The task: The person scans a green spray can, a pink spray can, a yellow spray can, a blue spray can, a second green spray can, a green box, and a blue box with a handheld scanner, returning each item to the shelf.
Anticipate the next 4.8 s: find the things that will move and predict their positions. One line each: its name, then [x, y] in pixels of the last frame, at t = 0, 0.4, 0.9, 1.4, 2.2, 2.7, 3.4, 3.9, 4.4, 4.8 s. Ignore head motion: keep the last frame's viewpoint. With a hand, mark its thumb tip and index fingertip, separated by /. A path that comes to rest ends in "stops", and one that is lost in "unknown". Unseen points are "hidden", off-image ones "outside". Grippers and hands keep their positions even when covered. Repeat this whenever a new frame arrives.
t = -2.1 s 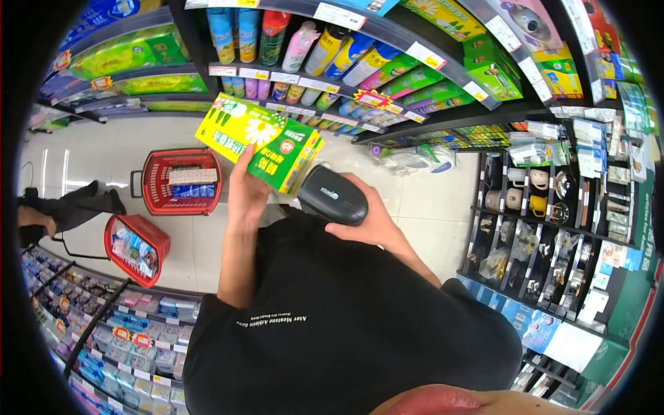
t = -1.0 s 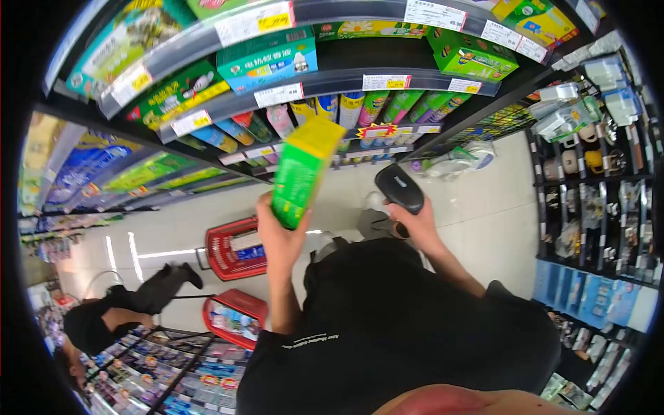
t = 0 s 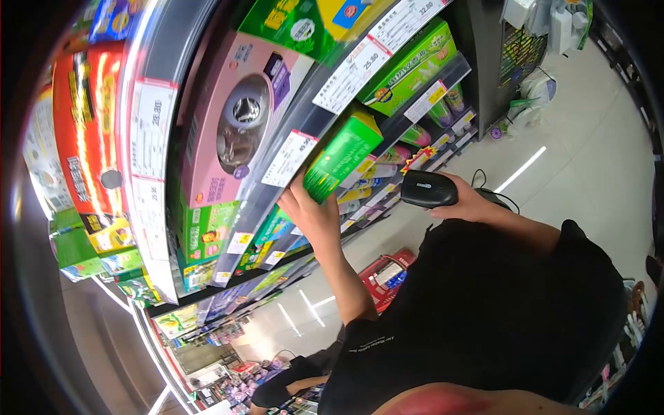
yellow and green box with daisy print: [340, 158] [337, 142] [324, 157] stops
bright green box: [412, 71] [412, 71] [413, 66] [426, 68] [403, 200] [379, 249] [348, 296] [367, 289] [376, 288] [375, 285]
black handheld barcode scanner: [428, 189] [436, 176] [450, 153] [467, 140] [455, 191] [399, 295] [386, 328] [382, 345] stops
left hand: [327, 186]/[301, 171] [310, 170]/[292, 168] [390, 89]/[358, 76] [410, 95]/[382, 70] [378, 232]/[375, 214] [357, 279]/[368, 267] [341, 318]/[353, 302] [356, 314]/[374, 293] stops
right hand: [432, 217]/[419, 185] [443, 203]/[426, 170] [451, 178]/[445, 148] [463, 160]/[461, 141] [447, 214]/[444, 188] [405, 318]/[395, 285] [392, 349]/[384, 318] [390, 362]/[377, 336] [391, 359]/[384, 333] [390, 363]/[383, 336]

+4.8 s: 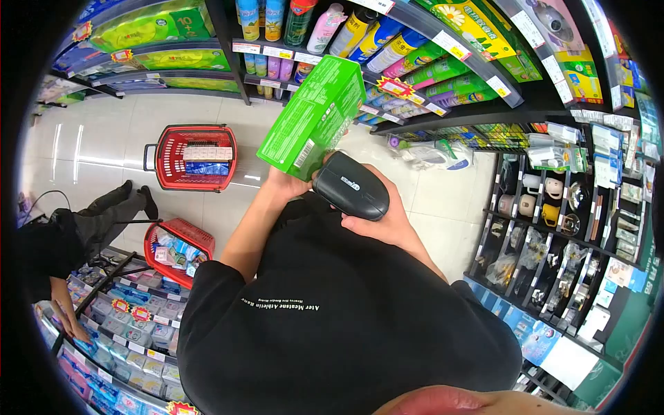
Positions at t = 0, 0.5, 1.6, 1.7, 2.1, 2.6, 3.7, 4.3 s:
bright green box: [312, 117] [321, 111] [518, 89] [521, 90] [521, 80] stops
black handheld barcode scanner: [351, 186] [369, 170] [496, 147] [494, 148] [493, 150] [489, 155] [418, 103] [366, 93]
left hand: [292, 123]/[333, 122] [303, 116]/[341, 125] [515, 99]/[537, 90] [517, 97]/[539, 92] [521, 83]/[535, 74] [493, 45]/[493, 20] [269, 29]/[252, 26] [259, 15]/[238, 7]
right hand: [344, 224]/[342, 174] [361, 205]/[360, 160] [489, 150]/[495, 144] [487, 151]/[493, 146] [488, 154]/[491, 150] [484, 158]/[486, 154] [410, 115]/[417, 101] [351, 107]/[366, 88]

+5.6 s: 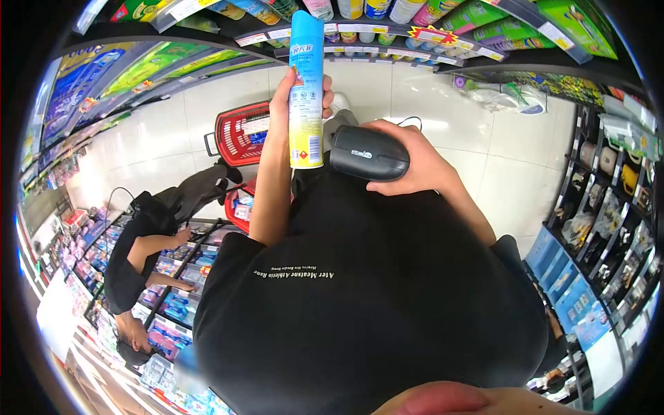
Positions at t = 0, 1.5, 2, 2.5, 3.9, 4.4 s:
black handheld barcode scanner: [368, 154] [395, 172] [402, 140] [354, 105] [386, 66] [382, 64]
blue and yellow spray can: [306, 91] [316, 143] [324, 163] [274, 142] [217, 18] [222, 20]
left hand: [284, 67]/[323, 75] [302, 116]/[319, 117] [321, 151]/[298, 111] [291, 151]/[276, 115] [238, 9]/[212, 10] [279, 35]/[269, 34]
right hand: [373, 189]/[360, 133] [385, 197]/[395, 165] [387, 168]/[376, 149] [351, 134]/[337, 109] [364, 85]/[366, 72] [361, 82]/[362, 70]

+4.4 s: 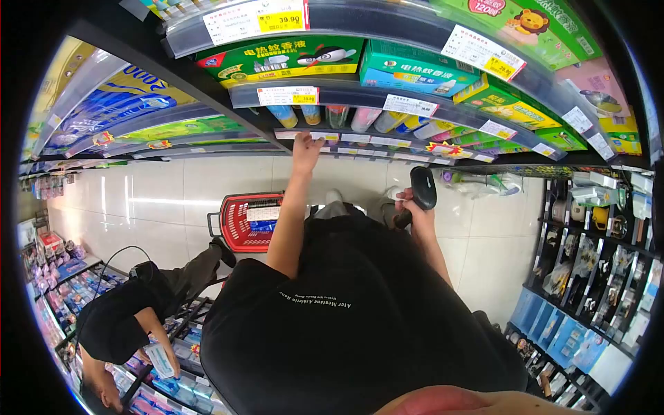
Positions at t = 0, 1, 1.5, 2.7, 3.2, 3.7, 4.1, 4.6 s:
black handheld barcode scanner: [422, 188] [416, 193] [410, 197] [392, 276] [407, 303] [421, 291] [421, 293] [419, 279]
blue and orange spray can: [310, 114] [307, 113] [307, 129] [341, 233] [374, 246] [380, 247] [388, 244] [365, 240]
left hand: [325, 140]/[311, 135] [318, 112]/[298, 96] [315, 134]/[302, 116] [331, 224]/[352, 223] [365, 234]/[381, 236] [373, 235]/[388, 241] [381, 233]/[393, 237] [372, 235]/[368, 223]
right hand: [405, 202]/[405, 191] [398, 209]/[400, 200] [394, 211]/[393, 201] [396, 295]/[392, 263] [412, 317]/[404, 290] [427, 305]/[419, 278] [427, 308]/[417, 283] [415, 304]/[414, 274]

